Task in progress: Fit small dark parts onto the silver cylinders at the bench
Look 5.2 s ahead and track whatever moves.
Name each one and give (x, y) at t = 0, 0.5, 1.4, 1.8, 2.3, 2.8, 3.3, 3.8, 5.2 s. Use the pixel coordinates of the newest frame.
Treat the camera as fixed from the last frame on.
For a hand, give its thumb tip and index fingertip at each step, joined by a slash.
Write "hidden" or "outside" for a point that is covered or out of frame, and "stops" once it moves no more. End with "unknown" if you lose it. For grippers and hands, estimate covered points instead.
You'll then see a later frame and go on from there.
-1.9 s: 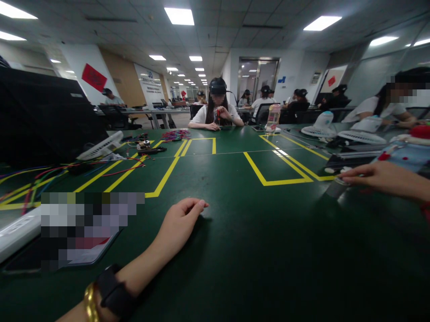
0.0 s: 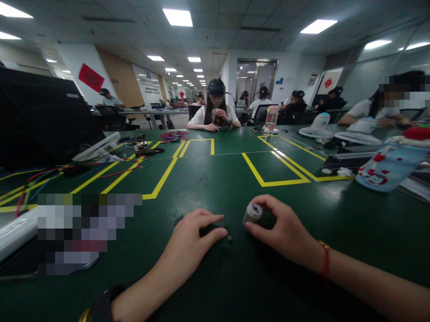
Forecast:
silver cylinder: (253, 215) (284, 202) (324, 187) (324, 187) (324, 187) (323, 187) stops
left hand: (224, 228)/(226, 219) (201, 202)/(203, 202) (201, 203)/(204, 205) stops
right hand: (254, 221)/(254, 204) (300, 181)/(309, 172) unknown

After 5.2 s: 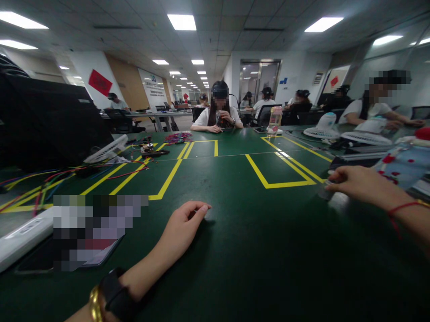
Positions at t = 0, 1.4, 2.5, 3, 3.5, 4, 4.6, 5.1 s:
silver cylinder: (326, 191) (239, 237) (243, 231) (319, 177) (328, 187) stops
left hand: (208, 206)/(211, 208) (209, 207)/(212, 209) (235, 241)/(234, 238) (207, 206)/(209, 208) stops
right hand: (327, 184)/(332, 182) (250, 245)/(235, 226) (246, 245)/(240, 220) (308, 180)/(317, 174) (262, 215)/(254, 206) (308, 179)/(306, 178) (332, 175)/(332, 176) (329, 177)/(329, 176)

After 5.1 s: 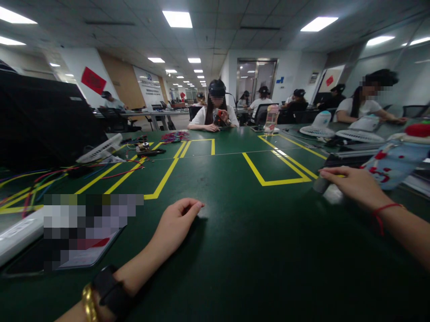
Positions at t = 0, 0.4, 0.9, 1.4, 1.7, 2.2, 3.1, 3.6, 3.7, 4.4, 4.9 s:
silver cylinder: (321, 184) (321, 184) (321, 184) (321, 184) (321, 184) (322, 185) (243, 230) (242, 231) (242, 231) (299, 186) (333, 188)
small dark ring-shaped part: (229, 235) (229, 235) (229, 235) (229, 235) (229, 235) (229, 235) (229, 235) (241, 225) (230, 215) (234, 241) (234, 241)
left hand: (203, 203)/(203, 207) (202, 203)/(204, 207) (202, 203)/(204, 207) (202, 204)/(204, 207) (202, 203)/(204, 207) (202, 204)/(204, 208) (211, 207)/(216, 206) (238, 218)/(241, 221) (229, 216)/(232, 217) (205, 207)/(208, 210) (205, 204)/(206, 209)
right hand: (323, 174)/(324, 173) (325, 172)/(327, 173) (327, 172)/(331, 172) (326, 174)/(327, 172) (327, 175)/(330, 175) (323, 179)/(327, 175) (248, 246)/(243, 212) (244, 247)/(236, 217) (247, 246)/(237, 219) (294, 189)/(301, 179) (279, 203)/(275, 188)

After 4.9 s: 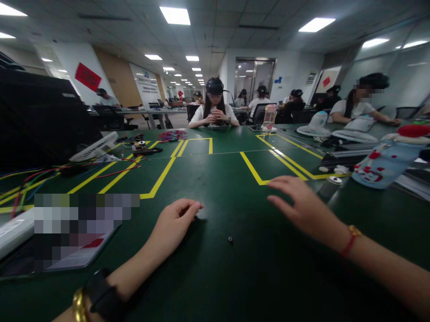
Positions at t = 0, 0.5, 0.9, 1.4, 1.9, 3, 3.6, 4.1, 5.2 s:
silver cylinder: (330, 187) (330, 187) (330, 187) (330, 187) (295, 182) (238, 227) (268, 200) hidden (333, 186)
small dark ring-shaped part: (230, 240) hidden hidden hidden hidden (238, 219) (235, 235) (235, 235) hidden
left hand: (202, 203)/(202, 208) (201, 204)/(203, 210) (202, 206)/(204, 211) (202, 206)/(204, 211) (202, 205)/(204, 210) (232, 212)/(236, 215) (225, 221)/(229, 219) (198, 199)/(201, 202) (200, 201)/(202, 204)
right hand: (276, 202)/(271, 187) (308, 178)/(309, 179) (334, 173)/(336, 176) (332, 175)/(339, 178) (299, 182)/(299, 176) (243, 241)/(234, 217) (268, 203)/(269, 190) (289, 186)/(293, 175) (337, 174)/(344, 175)

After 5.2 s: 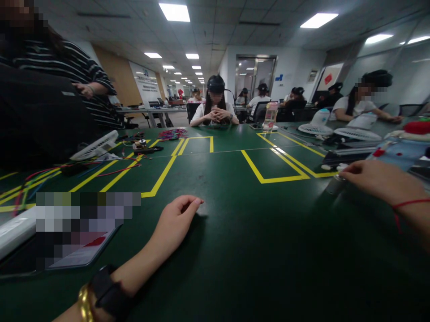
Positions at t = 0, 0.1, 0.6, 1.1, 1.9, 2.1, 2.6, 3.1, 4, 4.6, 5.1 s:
silver cylinder: (335, 184) (335, 184) (335, 184) (333, 183) (240, 229) (240, 230) (246, 225) (332, 183) stops
small dark ring-shaped part: hidden hidden hidden hidden (240, 221) (241, 221) (236, 232) (235, 236) hidden hidden hidden
left hand: (202, 200)/(203, 203) (201, 200)/(204, 203) (202, 200)/(204, 203) (202, 200)/(204, 203) (234, 219)/(241, 218) (237, 216)/(242, 219) (234, 233)/(237, 230) (201, 199)/(205, 200) (202, 201)/(206, 202) stops
right hand: (340, 172)/(347, 173) (340, 173)/(348, 174) (340, 173)/(350, 175) (329, 175)/(328, 169) (243, 240)/(239, 207) (243, 246)/(234, 215) (249, 238)/(242, 217) (323, 177)/(332, 175) (319, 170)/(320, 171) (336, 171)/(345, 173) (338, 171)/(347, 173)

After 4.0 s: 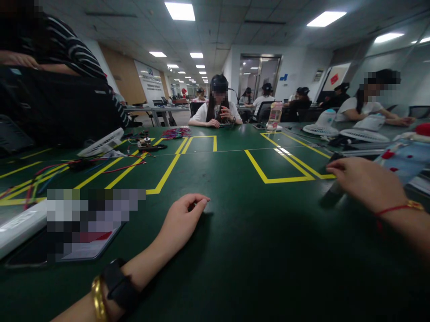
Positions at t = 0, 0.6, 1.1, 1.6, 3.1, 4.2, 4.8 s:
silver cylinder: (338, 188) (338, 188) (338, 188) hidden (251, 225) (345, 187) (345, 187)
left hand: (206, 199)/(210, 201) (206, 200)/(210, 202) (207, 200)/(210, 202) (207, 199)/(210, 202) (238, 237)/(240, 230) (195, 192)/(197, 191) (195, 194)/(196, 187)
right hand: (325, 171)/(325, 172) (342, 172)/(351, 175) (344, 173)/(353, 175) unknown

